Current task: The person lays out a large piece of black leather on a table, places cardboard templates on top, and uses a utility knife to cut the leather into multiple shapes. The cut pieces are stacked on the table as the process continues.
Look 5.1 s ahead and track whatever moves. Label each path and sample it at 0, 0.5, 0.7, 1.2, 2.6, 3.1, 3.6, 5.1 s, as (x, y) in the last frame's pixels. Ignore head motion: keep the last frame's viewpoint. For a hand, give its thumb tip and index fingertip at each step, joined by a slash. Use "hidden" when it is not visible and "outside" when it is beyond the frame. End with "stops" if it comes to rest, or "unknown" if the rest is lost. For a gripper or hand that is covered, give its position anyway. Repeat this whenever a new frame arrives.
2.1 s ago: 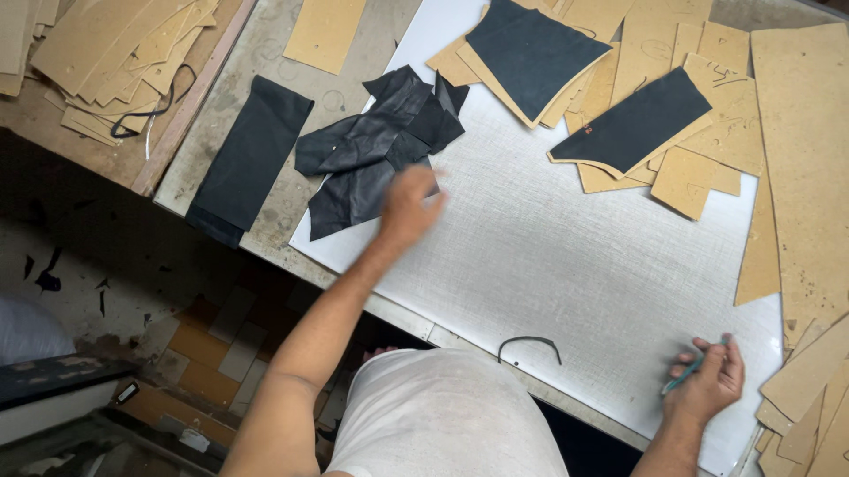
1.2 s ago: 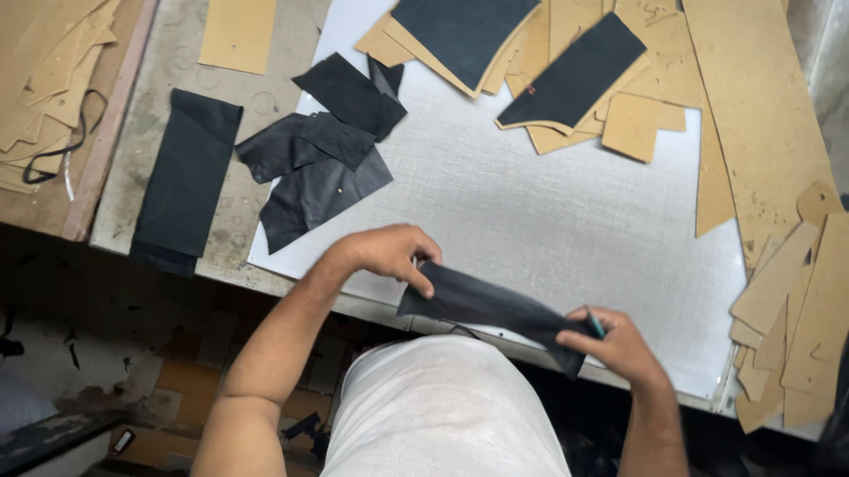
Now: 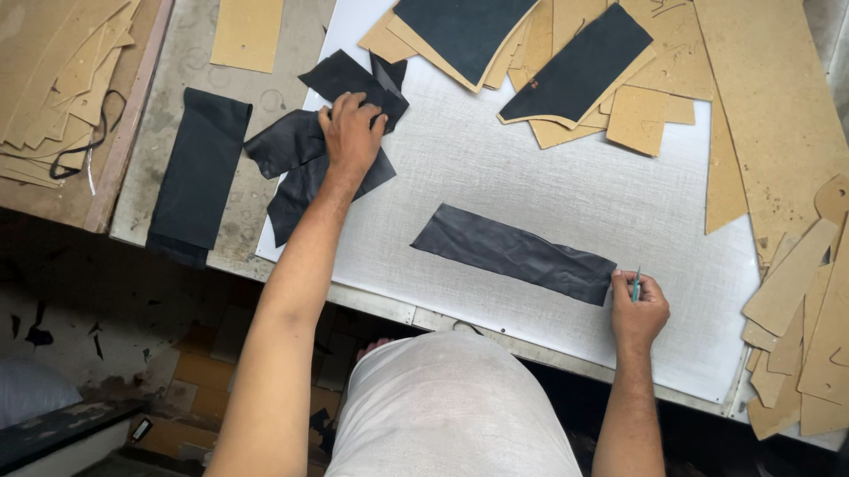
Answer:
teal utility knife: (635, 286) (625, 303) (632, 308) (650, 321) (757, 334) hidden hidden (620, 272)
long black leather strip: (515, 254) (510, 251) (446, 227) (446, 227) hidden hidden hidden hidden
long black suede-sided leather strip: (356, 82) (405, 87) (536, 269) (515, 257) (504, 254) (466, 180) (185, 167) (185, 168)
wide rectangular black leather piece: (285, 142) (285, 142) (285, 142) (285, 142) (285, 142) (285, 142) (285, 142) (524, 224)
long narrow cardboard template: (791, 276) (791, 276) (791, 276) (791, 276) (797, 271) hidden hidden (227, 5)
left hand: (386, 115)/(378, 102) (439, 118)/(429, 113) (530, 226)/(517, 228) (463, 255)/(456, 248) (436, 234)/(419, 220) (410, 149)/(407, 109) (182, 227)/(120, 219) (436, 213)/(425, 209)
right hand: (618, 273)/(620, 277) (602, 279)/(604, 272) (532, 295)/(574, 260) (639, 296)/(635, 278) (739, 324)/(748, 316) (754, 289)/(783, 297) (700, 241)/(731, 230) (604, 261)/(594, 267)

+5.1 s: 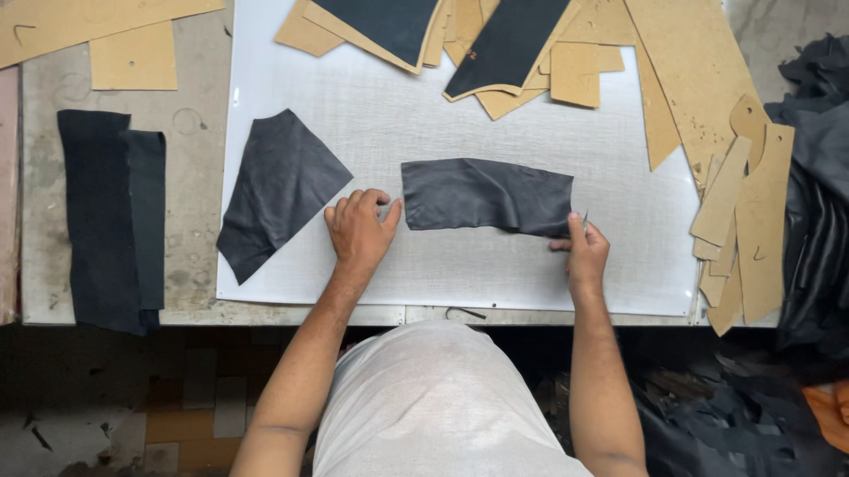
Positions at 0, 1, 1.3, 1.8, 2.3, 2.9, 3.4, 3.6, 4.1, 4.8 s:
teal utility knife: (585, 223) (605, 247) (609, 257) (607, 261) (584, 215) (440, 58) (434, 56) (428, 51) (441, 27) (402, 28)
wide rectangular black leather piece: (487, 196) (476, 216) stops
flared black leather piece: (385, 23) (385, 23) outside outside outside outside outside outside outside outside
flared cardboard template: (361, 42) (361, 42) (352, 33) outside (359, 27) (371, 24) (370, 14) (369, 13) (371, 10) hidden
left hand: (402, 206)/(389, 204) (502, 261)/(509, 223) (384, 42)/(379, 50) outside outside (352, 39)/outside (353, 32)/outside (354, 31)/outside (354, 34)/(311, 5) (339, 27)/outside
right hand: (569, 216)/(560, 223) (590, 229)/(588, 224) (610, 238)/(603, 230) (606, 241)/(599, 233) (562, 207)/(556, 199) (412, 41)/(435, 33) (402, 39)/(435, 31) (401, 27)/(426, 25) (414, 10)/(422, 9) (408, 28)/(411, 18)

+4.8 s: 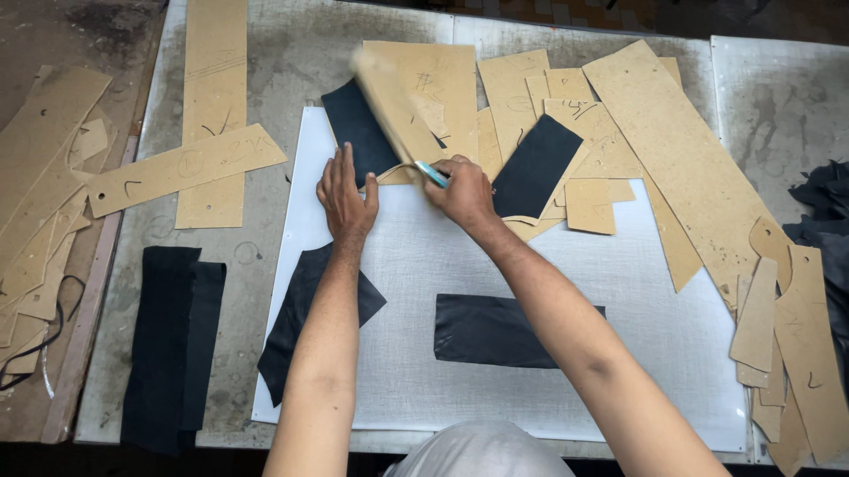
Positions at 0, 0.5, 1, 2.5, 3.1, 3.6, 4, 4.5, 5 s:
teal utility knife: (432, 175) (613, 321) (771, 418) (613, 342) (596, 389) (656, 417) (599, 411) (585, 395) (573, 360)
wide rectangular black leather piece: (501, 331) (501, 331) (501, 331) (501, 331) (501, 331) (489, 302) (449, 155) (430, 188) (430, 188)
tapered black leather piece: (299, 311) (299, 311) (299, 311) (299, 311) (299, 311) (299, 311) (299, 311) (347, 326) (509, 336)
rectangular cardboard template with hole: (398, 113) (565, 223) (727, 284) (511, 329) (503, 330) (520, 335) (333, 173) (354, 188) (354, 188)
oblong cardboard template with curved corner: (381, 86) (406, 167) stops
left hand: (379, 172)/(349, 143) (376, 173)/(347, 143) (548, 409)/(549, 349) (533, 369)/(534, 338) (570, 369)/(578, 315) (589, 329)/(602, 312) (404, 226)/(435, 193) (405, 308)/(410, 303) (488, 365)/(471, 323)
right hand: (437, 175)/(440, 167) (586, 306)/(594, 285) (724, 390)/(740, 375) (610, 357)/(617, 332) (594, 402)/(594, 380) (642, 429)/(643, 406) (586, 420)/(588, 401) (568, 394)/(562, 377) (544, 355)/(558, 338)

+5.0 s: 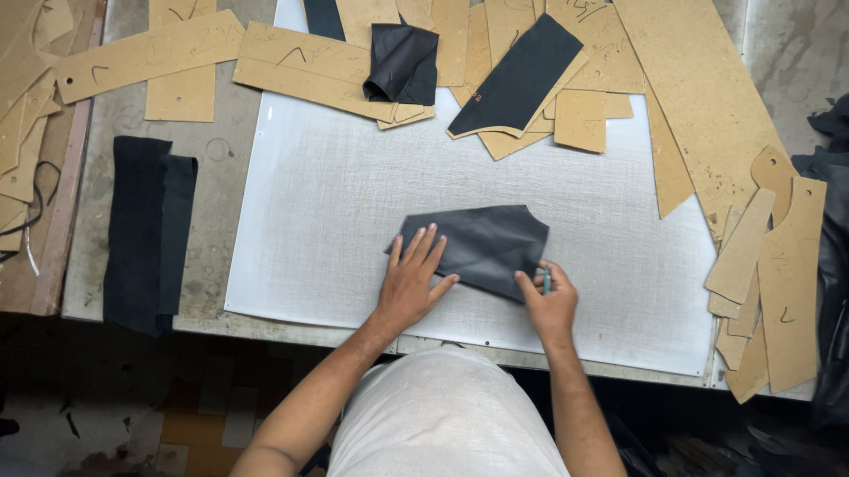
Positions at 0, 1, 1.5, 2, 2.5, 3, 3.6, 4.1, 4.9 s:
teal utility knife: (545, 281) (593, 300) (593, 300) (598, 299) (503, 316) (642, 356) (592, 319) (564, 318) (567, 322)
tapered black leather piece: (478, 248) (522, 243) stops
flared cardboard template: hidden outside outside (359, 51) stops
tapered cardboard template with notch: hidden hidden outside outside (310, 269) (606, 264) (521, 272) (495, 253) (497, 254)
left hand: (459, 278)/(446, 238) (413, 27)/outside outside outside (340, 192)/(369, 198) (477, 284)/(478, 253) (436, 288)/(434, 261) (418, 276)/(420, 269) (418, 277)/(422, 270)
right hand: (517, 274)/(534, 260) (577, 292)/(574, 283) (579, 289)/(574, 281) (582, 287)/(578, 281) (483, 311)/(472, 303) (642, 323)/(641, 330) (563, 308)/(567, 298) (537, 314)/(548, 293) (544, 311)/(549, 294)

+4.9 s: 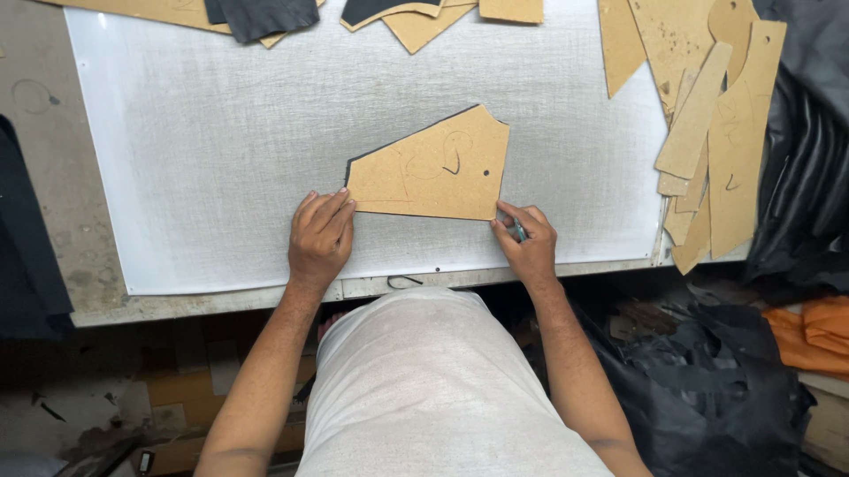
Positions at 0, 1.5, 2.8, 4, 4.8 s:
teal utility knife: (517, 231) (367, 153) (556, 103) stops
wide rectangular black leather piece: (265, 16) (265, 16) (265, 16) (265, 16) outside
tapered black leather piece: (350, 170) (350, 170) (407, 181) (224, 159) (224, 159)
flared cardboard template: outside outside outside (257, 25) (393, 110)
rectangular cardboard template with hole: (153, 9) (153, 9) (153, 9) (153, 9) outside
tapered cardboard template with notch: (435, 170) (443, 179) (461, 229) (308, 166) (308, 166)
left hand: (350, 212)/(353, 204) (426, 214)/(416, 199) (396, 228)/(386, 231) (165, 82)/(155, 88) (259, 6)/outside
right hand: (494, 222)/(497, 204) (381, 157)/(372, 151) (474, 189)/(479, 169) (425, 141)/(460, 90) (446, 164)/(461, 118)

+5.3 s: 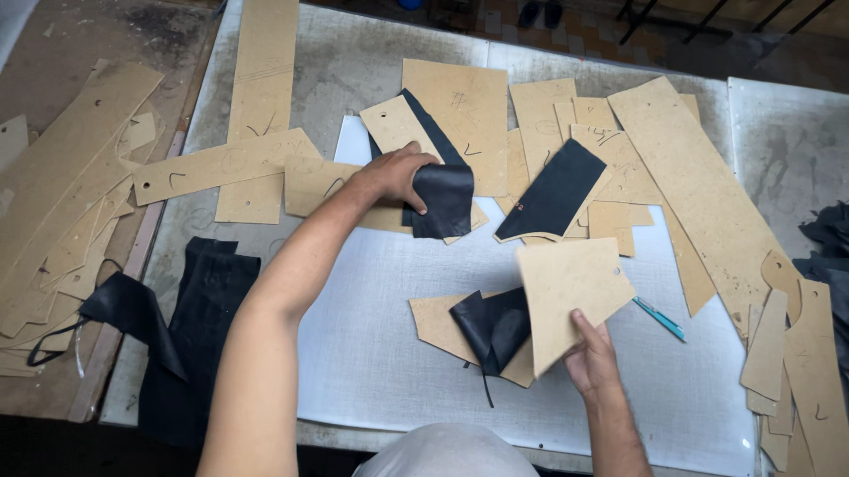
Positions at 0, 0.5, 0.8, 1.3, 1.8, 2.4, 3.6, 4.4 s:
wide rectangular black leather piece: (442, 201) (441, 208) (420, 198) (389, 171) (253, 283) (386, 224) (394, 289) (483, 351)
flared cardboard template: (570, 294) (545, 297) (531, 271) (552, 237) (388, 172) (458, 161) stops
rectangular cardboard template with hole: (329, 189) (325, 187) (310, 220) (301, 232) (286, 391) (379, 326) (394, 368) (519, 293)
oblong cardboard template with curved corner: (395, 127) (348, 152) (333, 161) (429, 132) (263, 217) (401, 177) (390, 197) (390, 197)
left hand: (420, 222)/(438, 164) (417, 221)/(432, 171) (400, 223)/(399, 164) (374, 211)/(358, 156) (266, 310)/(252, 295) (383, 247)/(362, 238) (392, 307)/(358, 286) (457, 361)/(466, 314)
right hand: (564, 320)/(563, 305) (557, 312)/(562, 298) (523, 307)/(533, 290) (590, 256)/(598, 234) (413, 188)/(419, 151) (419, 276)/(428, 245) (461, 260)/(459, 221) (599, 337)/(547, 334)

